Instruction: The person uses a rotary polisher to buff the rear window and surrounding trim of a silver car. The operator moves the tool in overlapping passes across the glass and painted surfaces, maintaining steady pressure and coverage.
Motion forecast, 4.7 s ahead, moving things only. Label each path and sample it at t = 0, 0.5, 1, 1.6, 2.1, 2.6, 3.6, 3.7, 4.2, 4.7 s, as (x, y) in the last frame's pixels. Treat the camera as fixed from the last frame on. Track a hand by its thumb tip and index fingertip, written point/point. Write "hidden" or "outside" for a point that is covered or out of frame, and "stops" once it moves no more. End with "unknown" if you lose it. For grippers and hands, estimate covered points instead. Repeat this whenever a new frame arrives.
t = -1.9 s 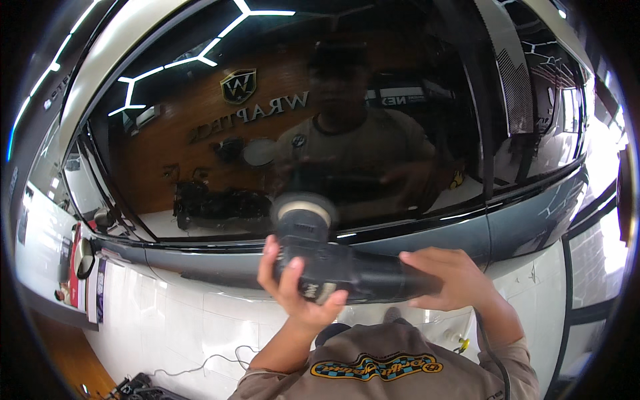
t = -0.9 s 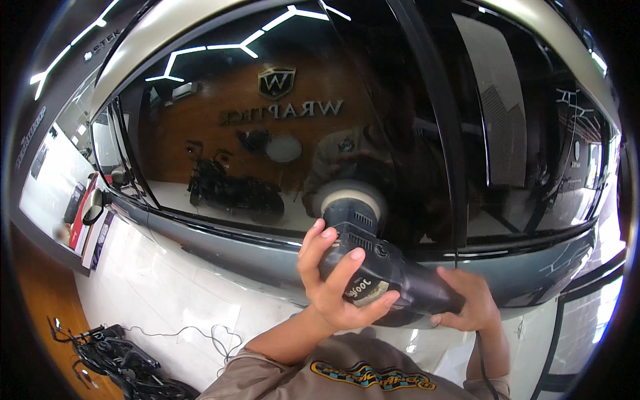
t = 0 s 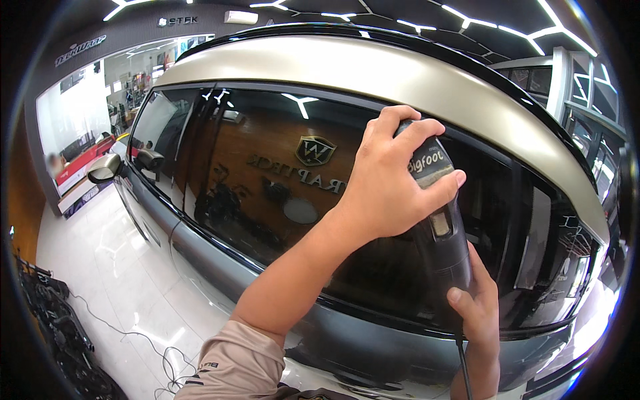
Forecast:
black corded rotary polisher: (442, 222) (270, 158) (235, 180) (225, 257) (324, 317) (427, 341) (364, 225) (313, 206) (321, 197) (463, 251)
left hand: (452, 179)/(432, 130) (262, 111)/(255, 86) (224, 145)/(222, 119) (201, 252)/(199, 221) (309, 328)/(293, 281) (437, 359)/(437, 323) (367, 188)/(361, 139) (311, 172)/(307, 128) (318, 158)/(319, 116) (487, 217)/(495, 175)
right hand: (452, 291)/(460, 241) (282, 212)/(321, 175) (250, 238)/(284, 197) (253, 312)/(264, 268) (356, 368)/(368, 324) (443, 387)/(458, 348) (364, 293)/(397, 241) (320, 277)/(357, 224) (323, 271)/(364, 223) (448, 314)/(463, 271)

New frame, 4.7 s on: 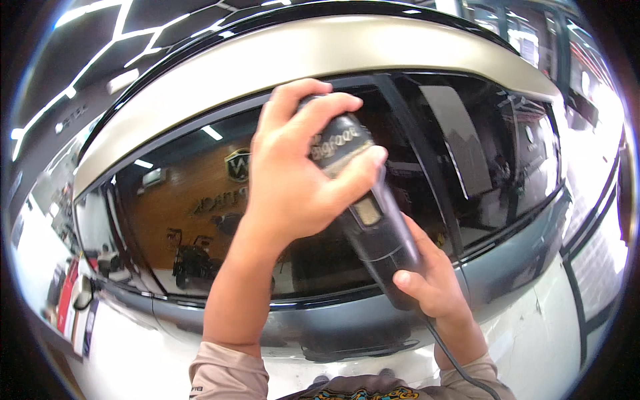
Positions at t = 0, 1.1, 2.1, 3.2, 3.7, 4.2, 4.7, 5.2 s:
black corded rotary polisher: (368, 205) (147, 232) (240, 320) (334, 260) (177, 253) (352, 237) (209, 261) (306, 396)
left hand: (366, 157)/(349, 106) (122, 208)/(115, 184) (217, 331)/(198, 302) (341, 271)/(312, 233) (158, 254)/(145, 219) (384, 232)/(368, 182) (203, 267)/(184, 235) (300, 393)/(287, 376)
right hand: (394, 274)/(399, 214) (170, 273)/(189, 221) (292, 353)/(282, 310) (380, 315)/(379, 252) (189, 287)/(202, 235) (373, 277)/(376, 225) (224, 296)/(236, 242) outside/(312, 368)

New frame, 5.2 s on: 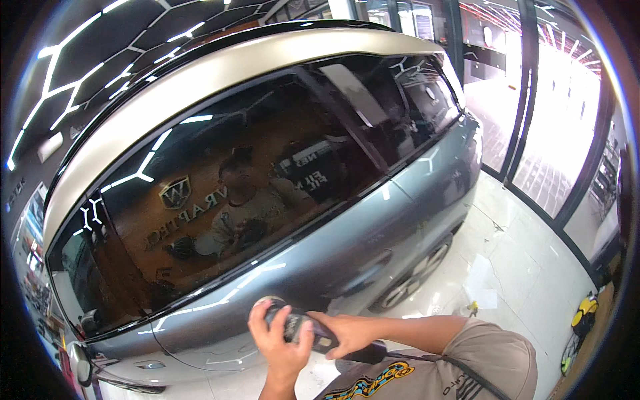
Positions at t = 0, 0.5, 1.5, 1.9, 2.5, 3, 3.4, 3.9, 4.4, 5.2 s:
black corded rotary polisher: (315, 332) (498, 326) (519, 281) (527, 275) (519, 290) (524, 276) (528, 221) (518, 183) (451, 135) (439, 123)
left hand: (308, 326)/(288, 311) (477, 321)/(475, 309) (419, 316)/(413, 321) (450, 381)/(443, 390) (477, 369)/(471, 373) (493, 312)/(483, 317) (489, 345)/(479, 355) (525, 188)/(510, 166) (459, 144)/(448, 116) (448, 117)/(433, 105)
right hand: (327, 358)/(307, 311) (495, 329)/(494, 317) (522, 281)/(520, 288) (527, 270)/(525, 277) (515, 288)/(514, 292) (522, 275)/(518, 280) (535, 225)/(519, 213) (527, 197)/(507, 177) (463, 155)/(442, 127) (464, 143)/(442, 128)

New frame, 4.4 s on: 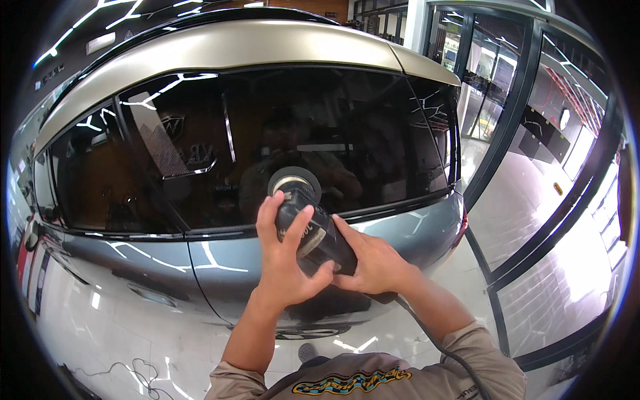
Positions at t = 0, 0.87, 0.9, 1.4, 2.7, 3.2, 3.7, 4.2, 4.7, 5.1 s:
black corded rotary polisher: (322, 240) (334, 206) (331, 201) (365, 170) (233, 232) (217, 228) (270, 227) (272, 232) (370, 232) (318, 224)
left hand: (325, 263)/(310, 210) (339, 208)/(310, 175) (335, 204)/(307, 169) (383, 162)/(370, 122) (219, 244)/(190, 223) (198, 245)/(174, 221) (269, 246)/(231, 218) (260, 258)/(225, 224) (383, 242)/(367, 219) (297, 253)/(256, 219)
right hand: (332, 280)/(339, 215) (383, 256)/(366, 212) (380, 255)/(364, 210) (398, 237)/(389, 198) (300, 255)/(279, 214) (283, 257)/(264, 214) (335, 259)/(322, 219) (338, 260)/(320, 223) (426, 255)/(410, 225) (373, 251)/(352, 216)

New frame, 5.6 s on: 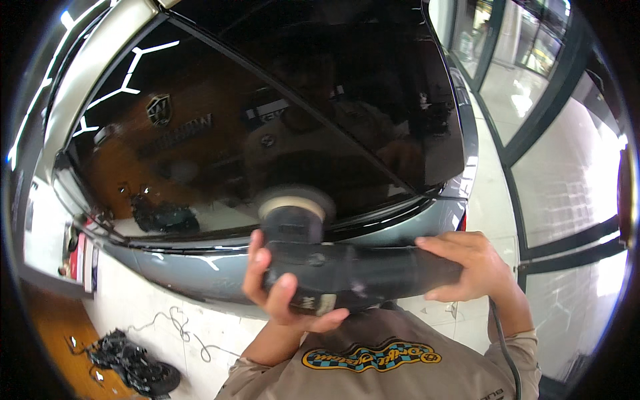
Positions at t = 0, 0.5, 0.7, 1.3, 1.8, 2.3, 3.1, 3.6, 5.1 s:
black corded rotary polisher: (345, 272) (411, 249) (405, 250) (395, 248) (397, 244) (279, 271) (351, 256) (185, 262) (150, 253)
left hand: (346, 314)/(287, 276) (426, 283)/(387, 257) (425, 285)/(390, 260) (409, 283)/(372, 269) (416, 280)/(377, 261) (273, 320)/(205, 282) (353, 301)/(296, 275) (177, 288)/(145, 260) (139, 276)/(118, 243)
right hand: (425, 297)/(420, 240) (474, 267)/(465, 215) (472, 266)/(461, 214) (460, 266)/(449, 217) (462, 269)/(455, 219) (367, 301)/(354, 240) (431, 295)/(433, 227) (243, 303)/(231, 247) (195, 293)/(192, 239)

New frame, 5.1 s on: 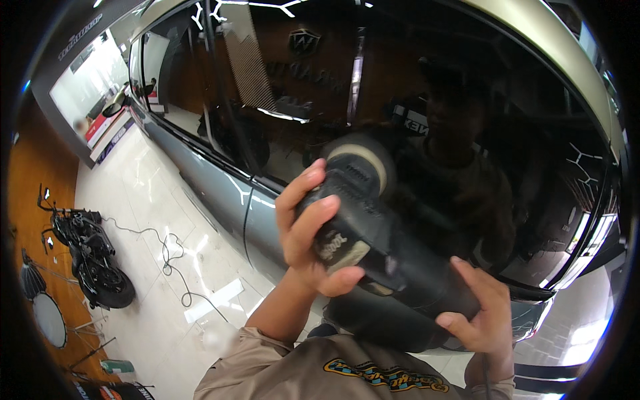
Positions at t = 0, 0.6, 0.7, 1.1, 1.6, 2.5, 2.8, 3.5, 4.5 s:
black corded rotary polisher: (385, 250) (410, 262) (426, 239) (442, 247) (462, 169) (487, 185) (483, 178) (492, 186) (554, 237)
left hand: (348, 277)/(325, 200) (389, 295)/(377, 204) (413, 273)/(403, 156) (442, 266)/(453, 212) (444, 103)/(417, 26) (498, 114)/(476, 29) (465, 81)/(434, 3) (480, 85)/(449, 1) (585, 230)/(602, 161)
right hand: (429, 322)/(452, 261) (443, 330)/(467, 269) (458, 320)/(480, 254) (455, 322)/(477, 265) (483, 268)/(494, 196) (471, 300)/(505, 212) (459, 294)/(498, 200) (463, 298)/(503, 208) (524, 321)/(537, 261)

